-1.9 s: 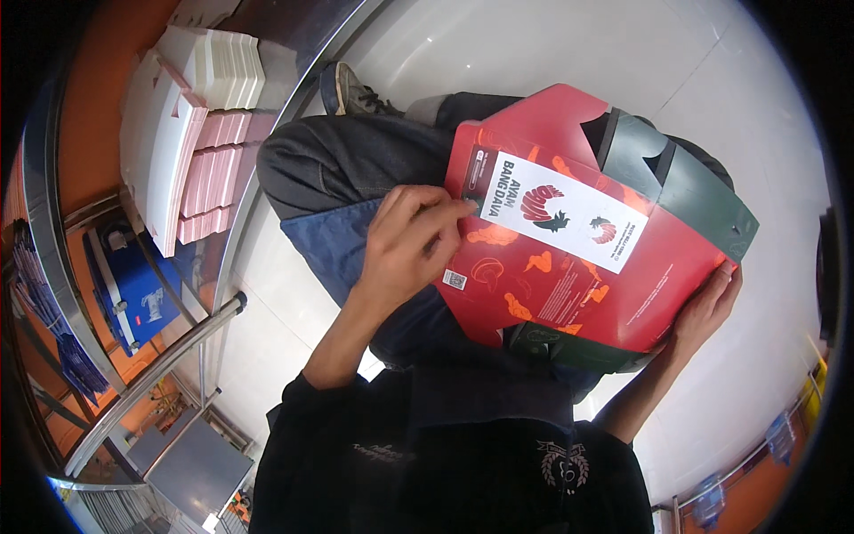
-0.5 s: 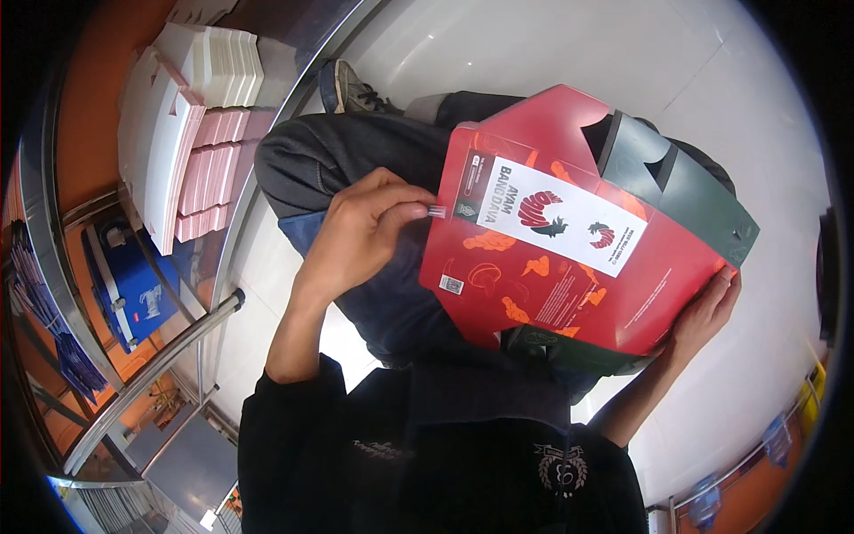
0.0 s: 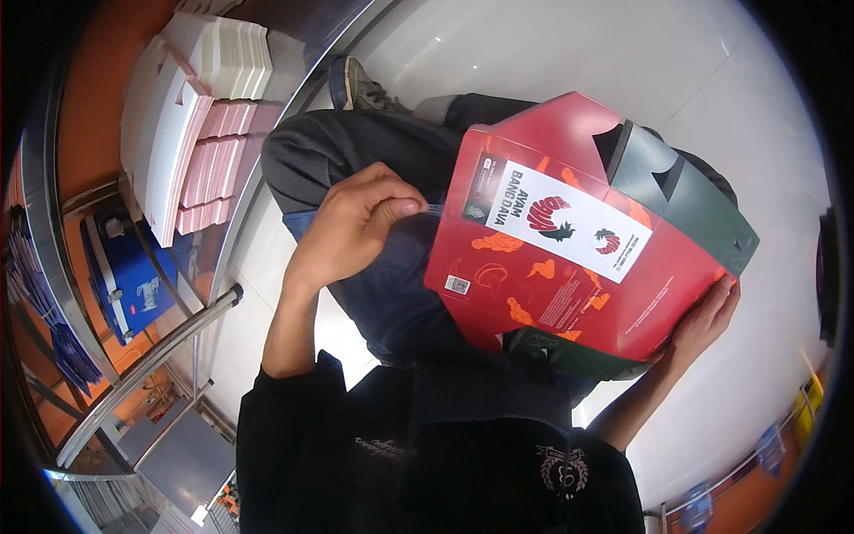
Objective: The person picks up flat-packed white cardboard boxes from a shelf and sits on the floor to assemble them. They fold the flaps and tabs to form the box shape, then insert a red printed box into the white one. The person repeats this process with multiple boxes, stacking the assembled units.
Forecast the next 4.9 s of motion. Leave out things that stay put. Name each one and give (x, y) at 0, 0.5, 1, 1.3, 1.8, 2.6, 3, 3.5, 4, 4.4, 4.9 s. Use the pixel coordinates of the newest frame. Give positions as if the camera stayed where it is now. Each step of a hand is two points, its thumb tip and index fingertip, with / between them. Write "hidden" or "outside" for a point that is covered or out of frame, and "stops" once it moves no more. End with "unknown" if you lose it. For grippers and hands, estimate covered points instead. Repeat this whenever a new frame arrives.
stack of flat red printed box blanks with white backs: (584, 240) (587, 243) (533, 237) (514, 240) (487, 264) (486, 268) (491, 278) (561, 255) (544, 273) (561, 264) (579, 274)
strip of clear tape: (435, 210) (431, 202) (438, 203) (439, 204) (441, 206) (439, 204) (443, 211) (417, 207) (392, 203) (372, 201) (339, 200)
left hand: (412, 204)/(417, 202) (404, 197)/(409, 197) (405, 189)/(427, 189) (403, 187)/(429, 189) (415, 191)/(437, 198) (413, 188)/(438, 200) (423, 200)/(443, 211) (430, 197)/(451, 208) (446, 175)/(459, 192) (358, 194)/(369, 170) (286, 201)/(328, 231)
right hand: (734, 279)/(726, 262) (734, 277)/(731, 263) (554, 217)/(558, 155) (420, 186)/(460, 183) (449, 195)/(471, 194) (437, 218)/(478, 202) (450, 223)/(488, 209) (457, 234)/(479, 215) (467, 258)/(488, 236) (467, 210)/(480, 202) (464, 173)/(486, 177)

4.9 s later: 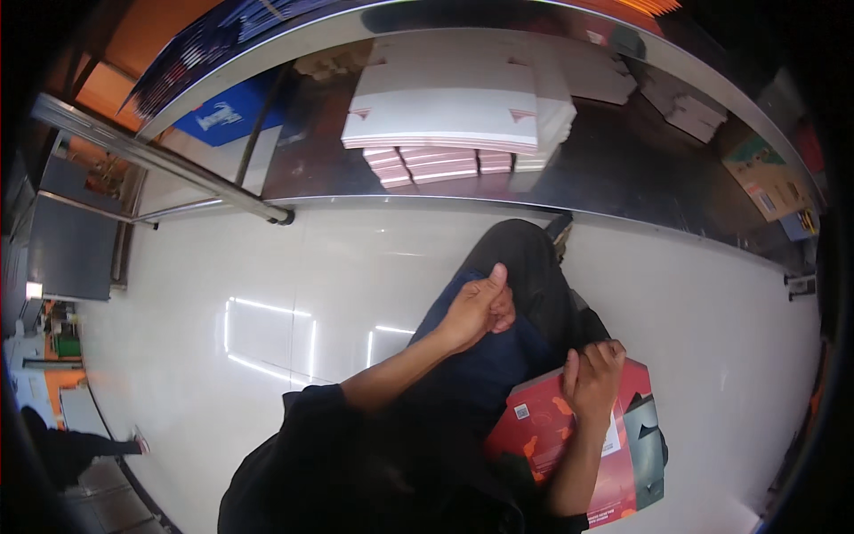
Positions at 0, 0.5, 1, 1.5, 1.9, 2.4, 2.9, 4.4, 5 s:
strip of clear tape: (518, 301) (504, 280) (285, 173) (312, 167) (294, 141) hidden hidden hidden hidden
left hand: (497, 266)/(492, 307) (494, 288)/(507, 280) (281, 171)/(282, 166) (306, 167)/(309, 163) (282, 155)/(290, 141) (370, 277)/(383, 274) (400, 234)/(413, 228) (690, 235)/(694, 235) (723, 232)/(720, 226)
right hand: (575, 352)/(579, 362) (577, 347)/(579, 358) (576, 347)/(580, 358) (577, 346)/(581, 360) (574, 347)/(579, 359) (573, 346)/(578, 360) (562, 346)/(570, 362) (546, 343)/(548, 356) (538, 343)/(541, 349)

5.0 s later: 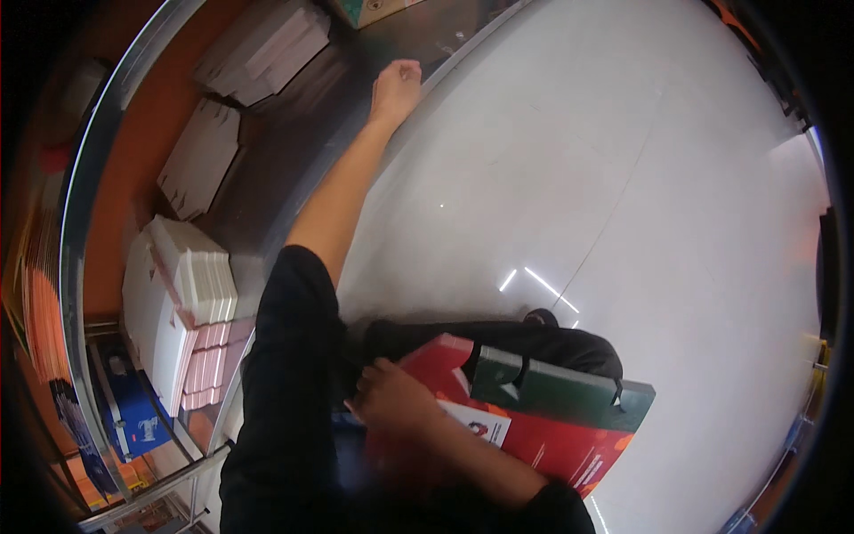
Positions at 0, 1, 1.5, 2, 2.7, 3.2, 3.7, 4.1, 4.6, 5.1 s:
stack of flat red printed box blanks with white backs: (507, 425) (519, 432) (518, 432) (519, 427) (521, 426) (519, 429) (500, 418) (491, 421) stops
left hand: (419, 70)/(415, 68) (438, 42)/(429, 45) (443, 31)/(430, 30) (459, 26)/(453, 26) (454, 34)/(449, 32) (456, 37)/(454, 34) (356, 236)/(371, 224) (292, 267)/(289, 270) (307, 242)/(318, 231) (290, 235)/(313, 258)
right hand: (354, 411)/(369, 405) (374, 417)/(376, 408) (373, 444)/(371, 414) (385, 438)/(381, 420) (378, 427)/(375, 411) (377, 430)/(374, 413) (360, 397)/(378, 392) (364, 388)/(390, 385) stops

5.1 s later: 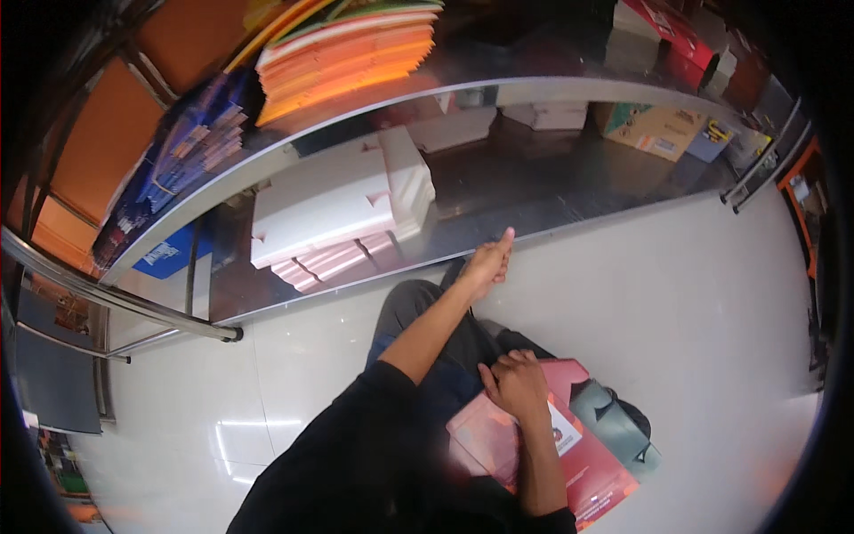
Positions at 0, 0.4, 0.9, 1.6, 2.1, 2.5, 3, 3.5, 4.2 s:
left hand: (512, 230)/(508, 257) (514, 247)/(512, 255) (519, 254)/(527, 251) (533, 257)/(538, 267) (525, 253)/(528, 251) (532, 261)/(531, 260) (522, 257)/(529, 258) (518, 258)/(519, 268) (515, 285)/(520, 284)

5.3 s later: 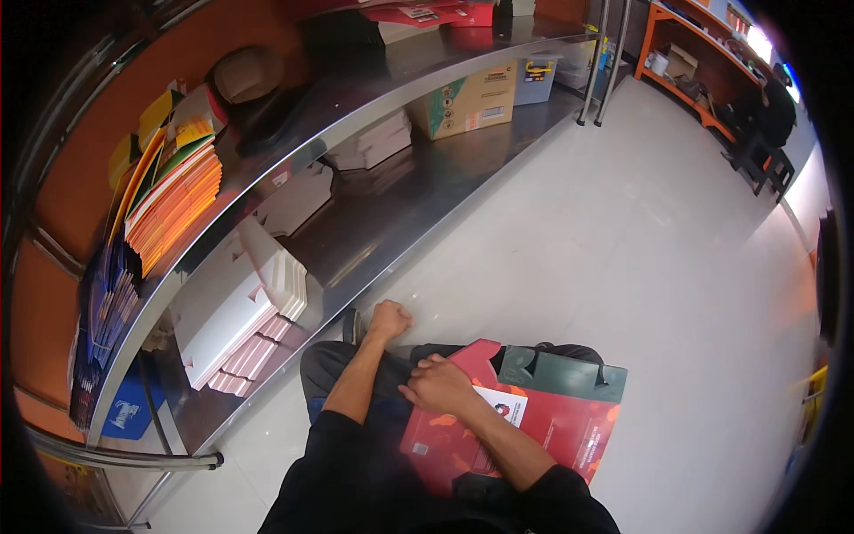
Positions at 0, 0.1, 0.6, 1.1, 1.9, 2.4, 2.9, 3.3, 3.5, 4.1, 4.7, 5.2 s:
stack of flat red printed box blanks with white backs: (518, 421) (516, 421) (512, 420) (519, 405) (510, 389) (513, 403) (511, 406) (512, 419) (513, 420) (494, 426) (511, 428) (516, 426)
left hand: (413, 322)/(408, 318) (415, 324)/(406, 321) (405, 316)/(403, 318) (404, 320)/(398, 323) (399, 331)/(391, 328) (406, 328)/(400, 327) (405, 322)/(404, 323) (409, 325)/(405, 325) (409, 329)/(404, 324) (429, 370)/(439, 366) (435, 389)/(435, 367) (439, 386)/(438, 357)
right hand: (404, 390)/(422, 390) (403, 390)/(422, 389) (401, 390)/(419, 390) (404, 384)/(417, 378) (397, 383)/(416, 381) (404, 384)/(423, 383) (404, 384)/(421, 383) (405, 387)/(420, 387) (401, 386)/(415, 382) (588, 348)/(590, 338) (579, 455)/(586, 437) (589, 456)/(596, 438)

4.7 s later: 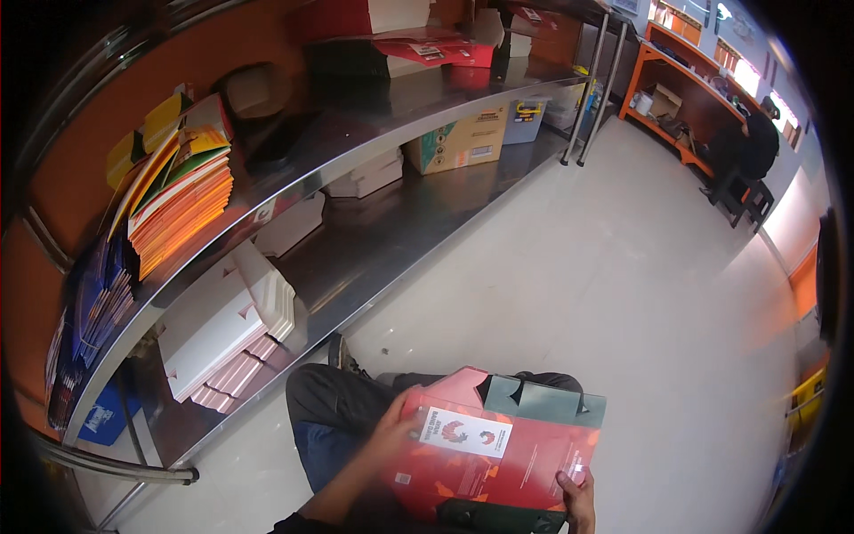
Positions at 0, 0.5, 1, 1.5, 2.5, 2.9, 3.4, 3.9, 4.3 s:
stack of flat red printed box blanks with white backs: (494, 450) (499, 448) (538, 442) (511, 450) (492, 406) (387, 265) (381, 268) stops
left hand: (421, 413)/(420, 392) (425, 410)/(424, 382) (412, 393)/(428, 387) (399, 442)/(421, 415) (403, 378)/(399, 364) (318, 263)/(309, 264) (319, 273)/(309, 283) (307, 268)/(297, 270) (321, 280)/(302, 281)
right hand: (560, 475)/(566, 458) (570, 474)/(576, 458) (639, 460)/(650, 443) (591, 482)/(611, 466) (576, 424)/(591, 404) (458, 245)/(466, 233) (457, 247)/(462, 249) (456, 248)/(458, 241) (455, 254)/(456, 246)

